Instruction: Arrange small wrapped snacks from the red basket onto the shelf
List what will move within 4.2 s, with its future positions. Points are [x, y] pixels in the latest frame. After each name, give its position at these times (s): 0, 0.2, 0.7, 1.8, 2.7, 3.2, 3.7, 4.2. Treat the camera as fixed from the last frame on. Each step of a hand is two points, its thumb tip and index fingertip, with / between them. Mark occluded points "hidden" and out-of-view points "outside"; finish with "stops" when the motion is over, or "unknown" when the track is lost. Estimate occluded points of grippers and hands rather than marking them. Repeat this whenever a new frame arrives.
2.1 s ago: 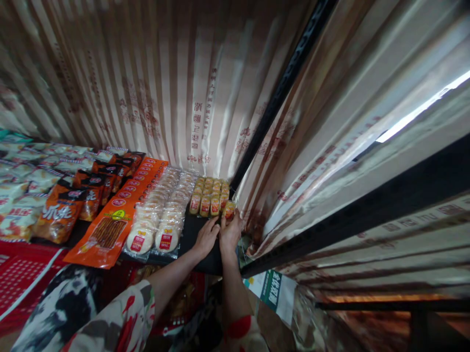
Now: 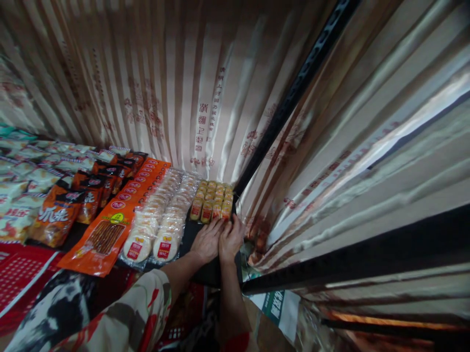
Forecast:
small yellow wrapped snack with red label: [206, 212] [206, 212] [206, 212] [241, 198] [239, 201] [238, 196] stops
right hand: [231, 222]/[232, 214] [222, 213]/[222, 208] [214, 203]/[213, 203] [244, 198]/[245, 198] [242, 200]/[243, 200] [240, 197]/[241, 195] stops

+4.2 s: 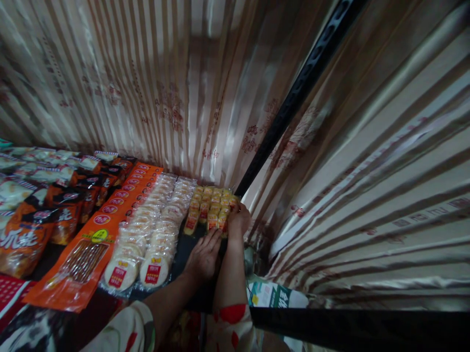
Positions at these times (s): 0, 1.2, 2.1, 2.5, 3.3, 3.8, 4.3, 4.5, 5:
small yellow wrapped snack with red label: [191, 224] [191, 224] [191, 224] [189, 227] [243, 207] [235, 207] [235, 211] [233, 212] [233, 217]
right hand: [238, 207]/[237, 203] [236, 206]/[236, 200] [195, 213]/[201, 210] [192, 217]/[199, 211] [250, 207]/[253, 200] [241, 207]/[242, 200] [238, 211]/[238, 205] [238, 213]/[238, 205] [232, 223]/[232, 217]

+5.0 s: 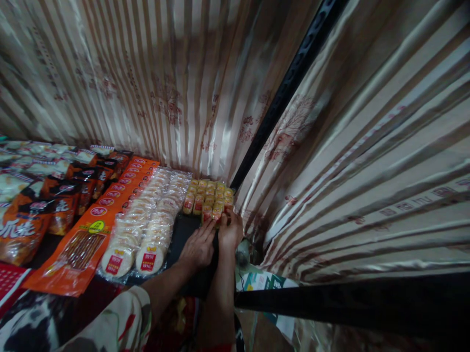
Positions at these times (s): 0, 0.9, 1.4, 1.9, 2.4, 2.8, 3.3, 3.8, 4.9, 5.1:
left hand: [209, 246]/[218, 228] [210, 243]/[215, 225] [206, 245]/[213, 234] [206, 245]/[213, 236] [206, 245]/[212, 238] [210, 243]/[215, 231] [213, 243]/[215, 226] [211, 243]/[214, 231] stops
right hand: [226, 214]/[227, 209] [217, 218]/[219, 217] [231, 217]/[240, 208] [232, 215]/[237, 207] [231, 214]/[232, 212] [222, 219]/[226, 211] [214, 230]/[216, 217] [219, 231]/[221, 224] [218, 231]/[224, 218] [218, 233]/[224, 220]

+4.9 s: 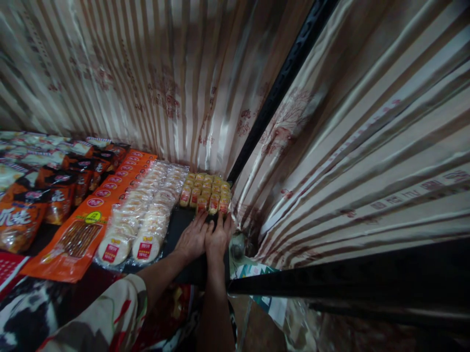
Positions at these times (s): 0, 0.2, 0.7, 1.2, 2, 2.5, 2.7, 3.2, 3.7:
left hand: [208, 235]/[211, 225] [208, 233]/[210, 226] [204, 229]/[206, 215] [201, 227]/[202, 213] [185, 219]/[184, 205] [186, 222]/[187, 205] [187, 222]/[187, 206] [188, 223]/[188, 207] [192, 227]/[195, 217]
right hand: [214, 223]/[220, 211] [214, 224]/[220, 212] [211, 224]/[207, 214] [207, 225]/[204, 213] [191, 218]/[186, 206] [191, 220]/[186, 204] [191, 219]/[186, 204] [191, 220]/[186, 205] [195, 224]/[189, 213]

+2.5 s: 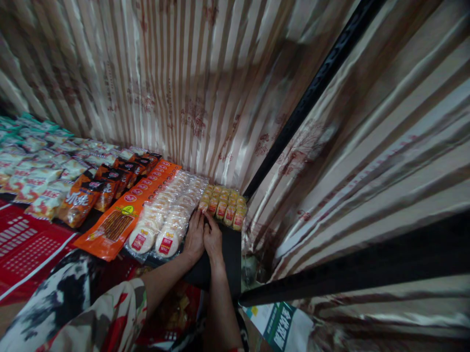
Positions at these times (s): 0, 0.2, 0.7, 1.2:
left hand: [202, 228]/[205, 212] [203, 228]/[204, 213] [203, 229]/[205, 214] [208, 232]/[211, 224]

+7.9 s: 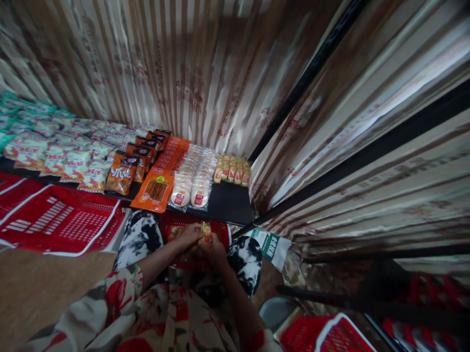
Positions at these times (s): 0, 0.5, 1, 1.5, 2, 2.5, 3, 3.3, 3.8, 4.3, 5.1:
small yellow wrapped snack with red label: [206, 234] [208, 231] [218, 224] [221, 215] [228, 205] [229, 195] [229, 185] [230, 181] [228, 178] stops
left hand: [205, 234]/[205, 232] [204, 230]/[207, 227] [213, 222]/[215, 219] [216, 216]/[218, 211] [222, 209]/[225, 203] [227, 200]/[228, 193] [231, 190]/[233, 190] [232, 188]/[234, 189] [228, 186]/[230, 185] stops
right hand: [201, 242]/[205, 237] [209, 236]/[208, 234] [220, 229]/[217, 226] [223, 219]/[222, 218] [231, 209]/[229, 207] [231, 201]/[231, 196] [232, 190]/[230, 188] [231, 188]/[231, 186] [230, 184]/[230, 182] stops

